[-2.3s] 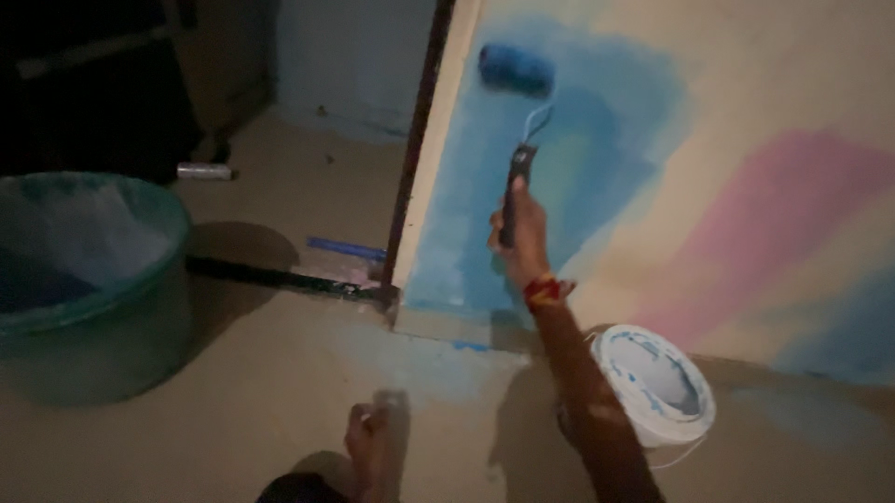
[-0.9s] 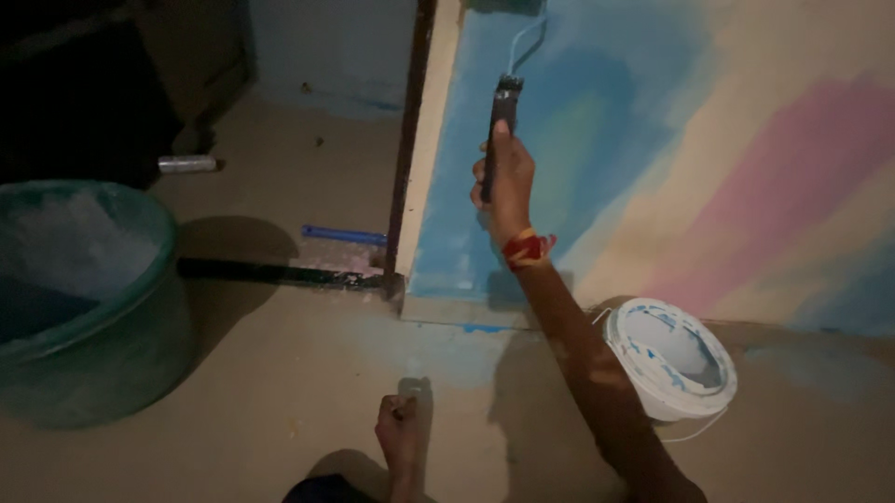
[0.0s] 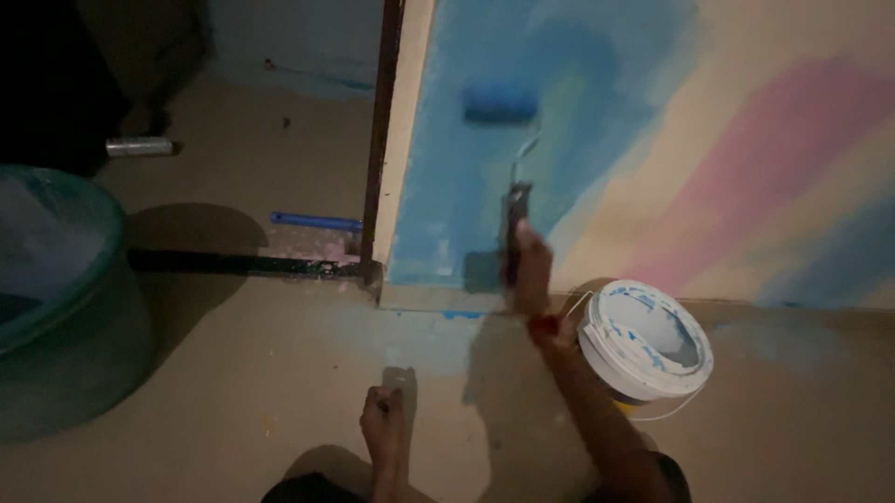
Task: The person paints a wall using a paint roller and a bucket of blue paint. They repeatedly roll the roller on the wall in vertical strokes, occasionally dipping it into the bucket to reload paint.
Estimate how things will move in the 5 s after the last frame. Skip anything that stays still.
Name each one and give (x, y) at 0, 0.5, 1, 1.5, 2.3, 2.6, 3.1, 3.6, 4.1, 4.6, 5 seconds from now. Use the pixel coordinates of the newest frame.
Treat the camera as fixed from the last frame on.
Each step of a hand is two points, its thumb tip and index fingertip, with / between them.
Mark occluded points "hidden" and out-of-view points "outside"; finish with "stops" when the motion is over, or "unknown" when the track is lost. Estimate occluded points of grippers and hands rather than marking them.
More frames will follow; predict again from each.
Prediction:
small blue paint roller with black handle: (520, 183) (548, 218) (525, 242) (545, 188) (550, 202) (573, 167) (505, 307) (565, 176) (510, 276) (571, 149) (520, 273)
left hand: (395, 390)/(398, 397) (414, 392)/(406, 393) (423, 406)/(407, 393) (423, 412)/(413, 409) (423, 412)/(411, 401) (426, 416)/(413, 401) (427, 414)/(414, 397) (423, 418)/(408, 407) (416, 417)/(406, 410) (400, 423)/(389, 429) (413, 418)/(400, 407)
right hand: (525, 227)/(507, 243) (549, 252)/(529, 269) (527, 277)/(514, 291) (543, 226)/(520, 247) (542, 243)/(539, 247) (577, 208)/(563, 238) (505, 332)/(495, 356) (561, 221)/(539, 247) (512, 304)/(501, 314) (565, 193)/(544, 219) (519, 297)/(508, 304)

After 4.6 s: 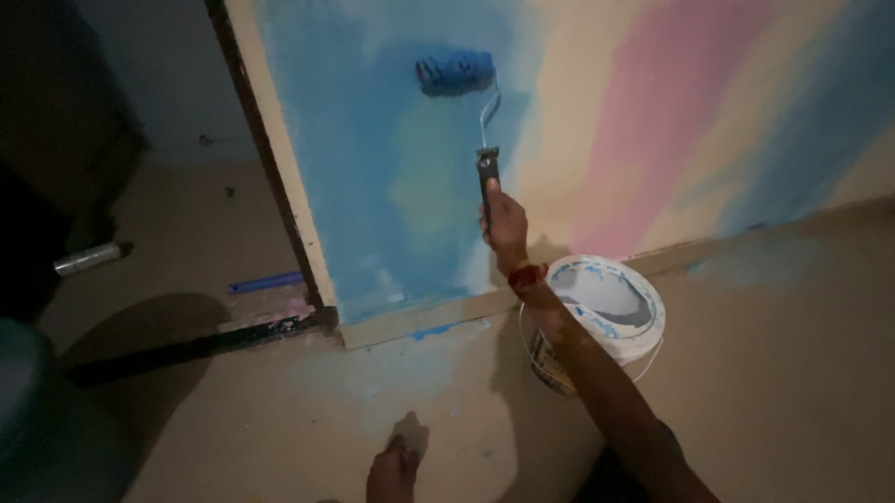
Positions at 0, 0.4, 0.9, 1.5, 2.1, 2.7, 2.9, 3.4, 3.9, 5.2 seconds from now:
small blue paint roller with black handle: (485, 145) (482, 273) (509, 112) (512, 174) (481, 251) (503, 162) (497, 251) (509, 149) (502, 208) (466, 176)
left hand: (413, 450)/(404, 460) (423, 442)/(409, 434) (419, 451)/(402, 438) (423, 449)/(412, 450) (428, 445)/(418, 440) (434, 442)/(423, 428) (439, 441)/(430, 430) (442, 438)/(432, 433) (442, 436)/(430, 431) (423, 447)/(412, 433)
right hand: (493, 189)/(483, 218) (488, 297)/(482, 306) (512, 156)/(497, 189) (521, 201)/(511, 236) (487, 277)/(482, 303) (508, 205)/(501, 231) (503, 273)/(503, 297) (511, 191)/(502, 223) (510, 238)/(506, 269) (468, 212)/(461, 234)

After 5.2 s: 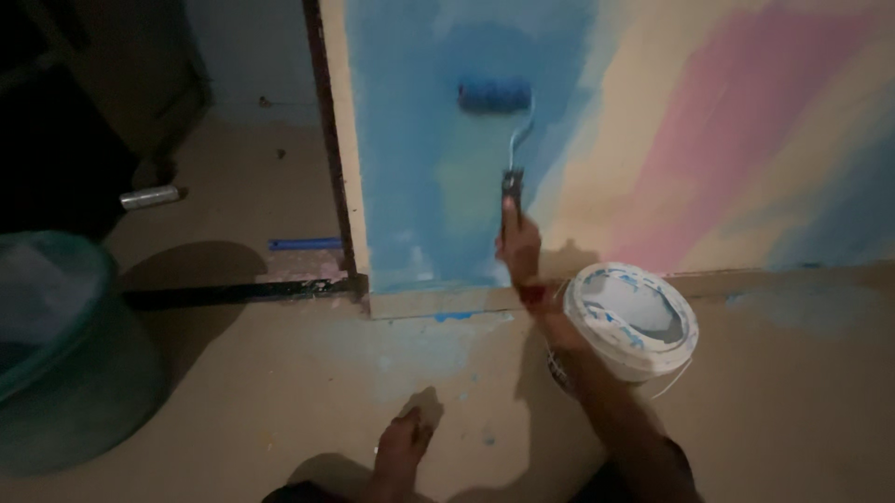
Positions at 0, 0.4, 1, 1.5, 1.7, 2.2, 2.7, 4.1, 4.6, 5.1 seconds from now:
small blue paint roller with black handle: (512, 168) (499, 225) (504, 240) (496, 209) (498, 172) (480, 290) (487, 286) (492, 267) (518, 166) (507, 244)
left hand: (428, 426)/(419, 411) (436, 424)/(426, 419) (442, 423)/(432, 407) (429, 428)/(420, 414) (422, 426)/(415, 418) (421, 421)/(411, 420) (424, 424)/(415, 410) (443, 421)/(437, 407) (440, 431)/(431, 411) (437, 422)/(427, 406)
right hand: (508, 204)/(498, 225) (497, 256)/(488, 283) (504, 271)/(502, 285) (494, 240)/(489, 267) (498, 212)/(491, 237) (477, 318)/(476, 339) (487, 313)/(489, 335) (498, 298)/(486, 314) (519, 203)/(506, 224) (533, 280)/(508, 281)

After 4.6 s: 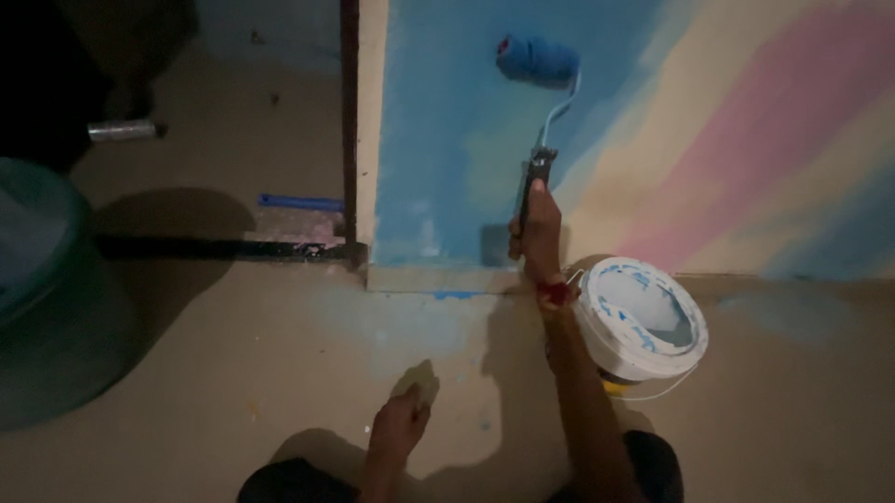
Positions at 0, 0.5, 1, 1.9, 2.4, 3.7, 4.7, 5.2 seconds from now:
small blue paint roller with black handle: (543, 145) (514, 225) (503, 255) (516, 199) (524, 196) (590, 134) (557, 141) (519, 225)
left hand: (425, 407)/(417, 386) (423, 398)/(413, 381) (430, 399)/(422, 381) (424, 392)/(414, 382) (429, 390)/(420, 373) (429, 396)/(418, 382) (405, 400)/(398, 402) (414, 400)/(404, 384)
right hand: (539, 185)/(520, 206) (536, 265)/(510, 264) (503, 284)/(495, 290) (512, 230)/(497, 240) (523, 225)/(512, 232) (581, 168)/(563, 189) (552, 179)/(535, 197) (512, 253)/(500, 265)

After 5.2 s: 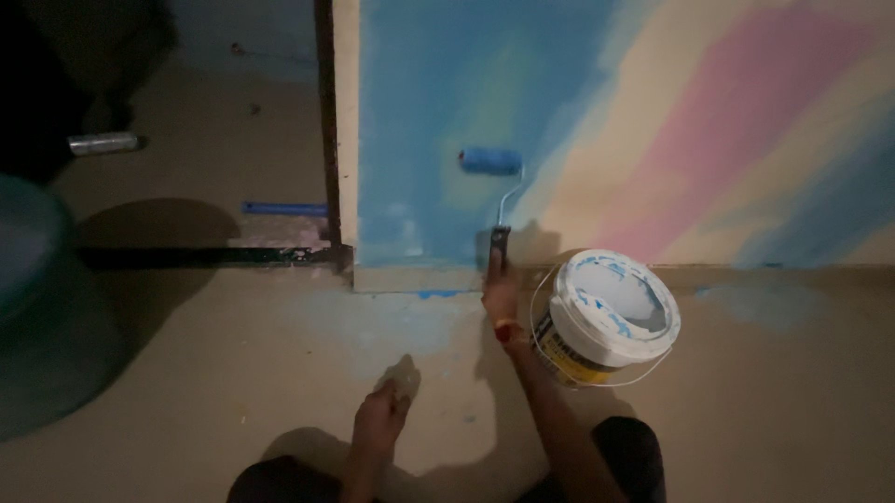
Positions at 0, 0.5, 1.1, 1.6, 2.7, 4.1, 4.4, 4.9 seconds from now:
small blue paint roller with black handle: (501, 224) (514, 216) (486, 226) (492, 243) (493, 223) (507, 181) (488, 188) (496, 180)
left hand: (404, 399)/(394, 385) (414, 397)/(404, 381) (411, 396)/(402, 389) (414, 396)/(406, 382) (399, 392)/(391, 385) (430, 397)/(421, 390) (426, 394)/(420, 394) (425, 397)/(418, 398)
right hand: (494, 251)/(484, 264) (508, 244)/(503, 243) (480, 254)/(469, 262) (491, 276)/(476, 287) (490, 248)/(485, 259) (518, 228)/(539, 219) (496, 242)/(509, 221) (499, 238)/(518, 215)

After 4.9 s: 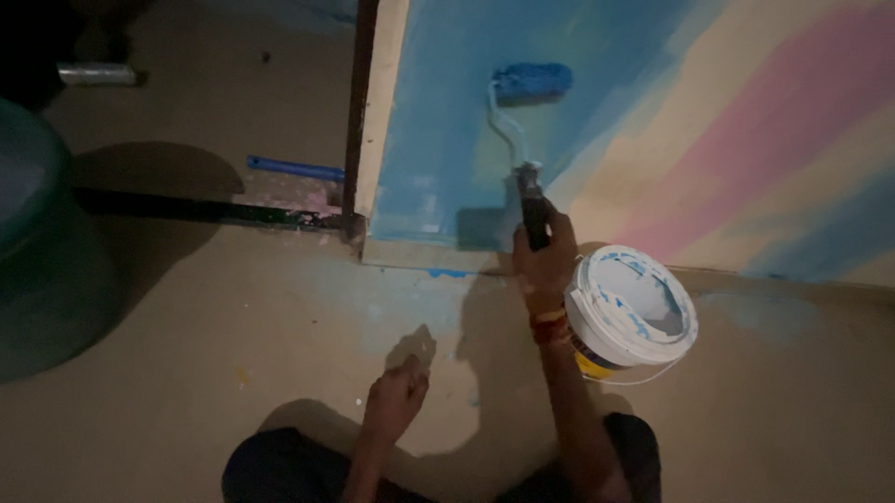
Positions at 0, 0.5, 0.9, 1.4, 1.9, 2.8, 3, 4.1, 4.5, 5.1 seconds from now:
small blue paint roller with black handle: (524, 162) (518, 129) (544, 90) (550, 122) (504, 182) (474, 255) (484, 231) (475, 261) (512, 149) (500, 198)
left hand: (423, 376)/(416, 376) (423, 378)/(415, 368) (422, 375)/(414, 377) (414, 383)/(405, 365) (407, 373)/(399, 357) (417, 375)/(407, 354) (416, 374)/(407, 356) (423, 365)/(413, 355) (418, 367)/(407, 361) (423, 357)/(418, 362)
right hand: (520, 223)/(542, 202) (517, 175)/(531, 153) (536, 152)/(550, 129) (544, 170)/(548, 153) (495, 223)/(499, 206) (469, 291)/(470, 309) (479, 273)/(480, 267) (468, 297)/(469, 303) (505, 193)/(500, 198) (495, 229)/(492, 236)

